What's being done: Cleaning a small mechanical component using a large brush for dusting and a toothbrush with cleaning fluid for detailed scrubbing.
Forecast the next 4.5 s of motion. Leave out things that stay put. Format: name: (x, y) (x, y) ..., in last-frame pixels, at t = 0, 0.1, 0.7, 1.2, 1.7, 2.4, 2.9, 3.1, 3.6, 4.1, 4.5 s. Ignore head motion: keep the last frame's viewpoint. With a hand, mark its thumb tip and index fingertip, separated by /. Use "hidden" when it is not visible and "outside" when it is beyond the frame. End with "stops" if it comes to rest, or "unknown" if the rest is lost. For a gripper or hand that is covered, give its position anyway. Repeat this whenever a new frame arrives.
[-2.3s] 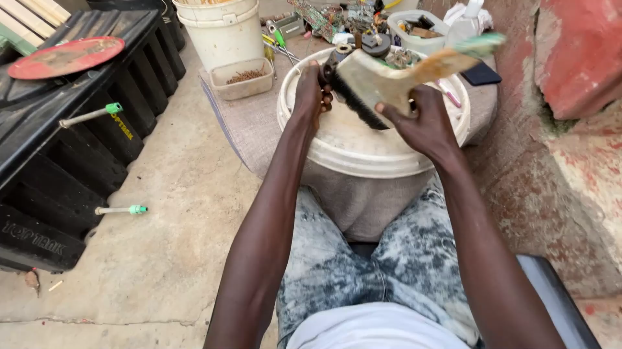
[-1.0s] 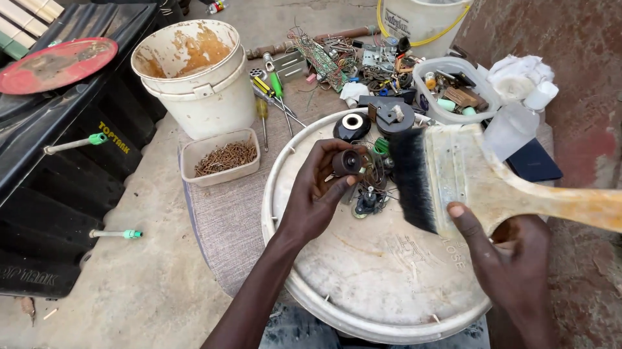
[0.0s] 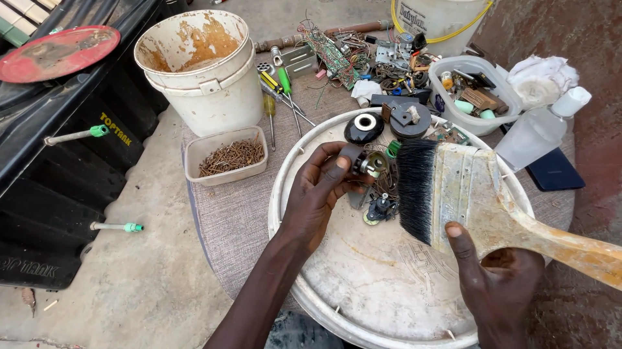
large paintbrush with black bristles: (481, 202) (483, 202) (477, 206) (476, 205) (437, 198) (468, 218) (468, 184) (418, 221) (431, 223) (455, 207) (415, 218)
dark cylindrical component with metal tip: (356, 161) (356, 161) (351, 159) (349, 162) (347, 162) (339, 163) (349, 171) (343, 170) (333, 162) (325, 166) (338, 173)
left hand: (345, 161)/(352, 150) (347, 162)/(352, 152) (358, 172)/(354, 142) (346, 176)/(361, 149) (337, 174)/(351, 147) (327, 166)/(342, 158) (331, 154)/(354, 165) (322, 152)/(351, 162) (311, 150)/(346, 161) (306, 149)/(340, 166) (316, 155)/(339, 161)
right hand: (452, 227)/(484, 283) (454, 229)/(489, 283) (450, 231)/(473, 216) (449, 230)/(470, 220) (414, 208)/(460, 248) (455, 230)/(467, 239) (434, 206)/(455, 199) (395, 239)/(433, 283) (419, 242)/(466, 278) (433, 223)/(449, 193) (394, 232)/(401, 228)

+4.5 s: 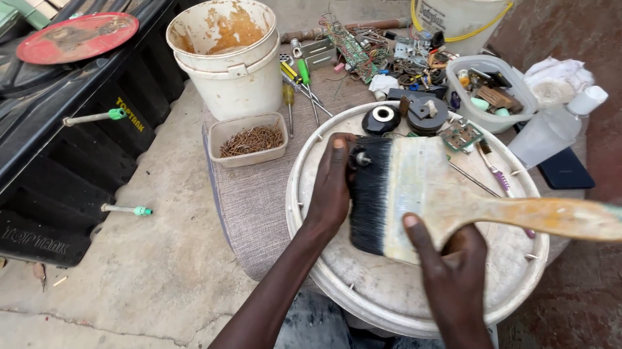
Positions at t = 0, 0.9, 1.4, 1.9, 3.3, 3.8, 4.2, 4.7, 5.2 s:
large paintbrush with black bristles: (432, 202) (460, 219) (454, 218) (479, 203) hidden hidden hidden (424, 220) (422, 220)
dark cylindrical component with metal tip: (360, 158) (319, 121) (317, 104) (342, 123) (182, 3) (227, 33) hidden hidden hidden
left hand: (340, 139)/(360, 147) (338, 131)/(320, 105) (329, 121)/(313, 81) (347, 138)/(346, 97) (190, 16)/outside (223, 35)/(221, 26) (230, 64)/(232, 57) (245, 19)/(264, 1) (359, 149)/(368, 140)
right hand: (412, 213)/(418, 211) (456, 232)/(505, 257) (453, 230)/(456, 225) (475, 228)/(500, 245) unknown

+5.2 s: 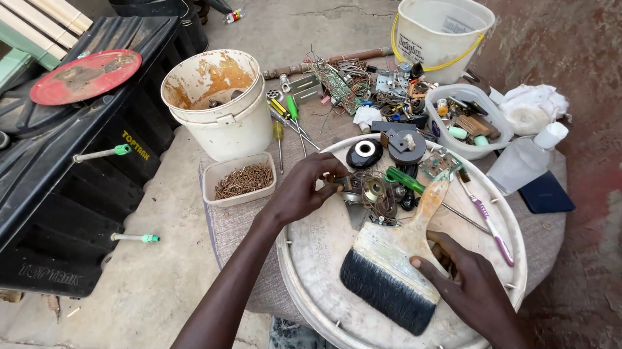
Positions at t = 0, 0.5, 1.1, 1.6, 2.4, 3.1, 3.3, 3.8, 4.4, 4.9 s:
large paintbrush with black bristles: (400, 252) (398, 267) (398, 267) (398, 267) (398, 267) (398, 267) (398, 267) (398, 267) (398, 267) (393, 272)
dark cylindrical component with metal tip: (330, 179) (327, 170) (331, 177) (331, 178) (342, 176) (335, 169) (326, 160) (321, 152) (321, 168) (319, 196)
metal mechanism with brass disc and tangled wires: (367, 191) (352, 189) (353, 190) (352, 190) (360, 190) (356, 185) (353, 187) (354, 183) (364, 187) (364, 187)
left hand: (340, 186)/(347, 177) (334, 168)/(332, 164) (320, 173)/(331, 159) (328, 186)/(336, 177) (343, 180)/(354, 163) (350, 174)/(347, 157) (330, 157)/(329, 147) (314, 151)/(316, 144) (308, 157)/(315, 161) (299, 184)/(312, 217)
right hand: (415, 259)/(421, 240) (356, 202)/(352, 177) (348, 197)/(352, 180) (347, 199)/(352, 184) (354, 196)/(355, 179) (352, 199)/(356, 182) (352, 202)/(357, 184) (348, 186)/(353, 176) (430, 219)/(431, 217) (403, 285)/(436, 288)

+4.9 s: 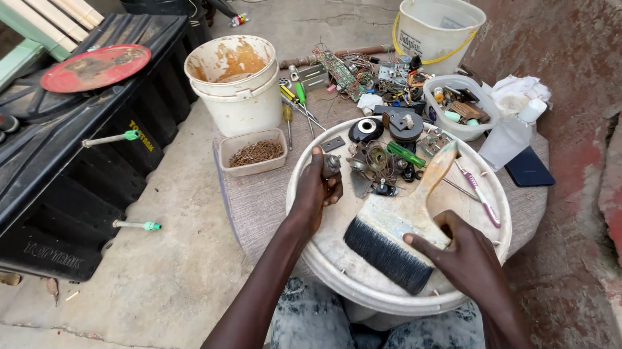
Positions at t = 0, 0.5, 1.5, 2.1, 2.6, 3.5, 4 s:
large paintbrush with black bristles: (400, 223) (419, 200) (422, 242) (424, 231) (451, 240) (432, 236) (430, 244)
dark cylindrical component with metal tip: (331, 164) (334, 171) (337, 183) (354, 186) (351, 200) (337, 181) (344, 192)
left hand: (317, 146)/(327, 177) (334, 176)/(350, 195) (324, 163)/(342, 189) (332, 169)/(355, 196) (343, 185)/(342, 210) (331, 166)/(345, 185) (340, 175)/(350, 198)
right hand: (409, 238)/(438, 240) (382, 225)/(419, 196) (417, 254)/(438, 250) (425, 253)/(435, 233) (442, 259)/(472, 232) (409, 257)/(451, 218) (409, 263)/(431, 227)

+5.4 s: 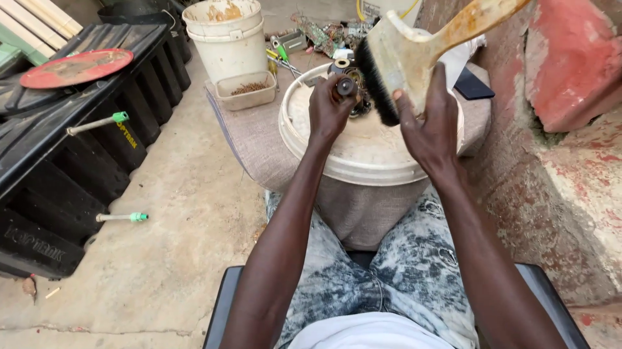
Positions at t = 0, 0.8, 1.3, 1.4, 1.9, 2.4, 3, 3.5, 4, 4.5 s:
large paintbrush with black bristles: (403, 63) (405, 70) (396, 70) (381, 97) (404, 92) (406, 81) (395, 100) (386, 99) (418, 90) (422, 68)
dark cylindrical component with metal tip: (344, 87) (352, 92) (347, 91) (346, 92) (342, 94) (350, 93) (338, 94) (339, 95) (336, 91) (359, 94)
left hand: (358, 103)/(354, 84) (357, 103)/(357, 80) (353, 101)/(352, 80) (349, 102)/(349, 80) (350, 104)/(351, 82) (354, 106)/(357, 82) (349, 103)/(346, 81) (346, 104)/(343, 84) (346, 100)/(347, 78) (369, 107)/(367, 78)
right hand: (396, 92)/(417, 77) (398, 103)/(410, 80) (385, 108)/(414, 74) (376, 124)/(401, 90) (399, 118)/(419, 89) (402, 108)/(419, 89) (396, 129)/(407, 104) (381, 123)/(403, 90) (412, 111)/(431, 90) (394, 101)/(420, 86)

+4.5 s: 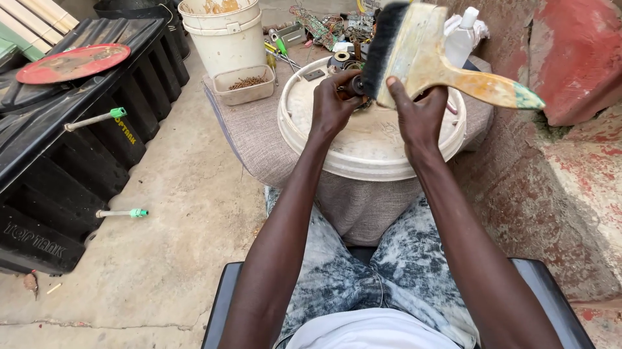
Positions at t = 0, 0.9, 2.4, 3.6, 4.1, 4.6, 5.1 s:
large paintbrush with black bristles: (420, 58) (390, 97) (386, 80) (321, 32) (329, 13) stops
dark cylindrical component with metal tip: (356, 85) hidden hidden (334, 77) (333, 81) (338, 73) (333, 64)
left hand: (366, 98)/(364, 69) (350, 100)/(350, 74) (339, 75)/(340, 63) (339, 84)/(331, 79) (339, 89)/(332, 84) (356, 77)/(343, 79) (347, 63)/(341, 67)
right hand: (391, 92)/(417, 76) (382, 114)/(394, 101) (391, 96)/(406, 86) (335, 29)/(342, 28) unknown

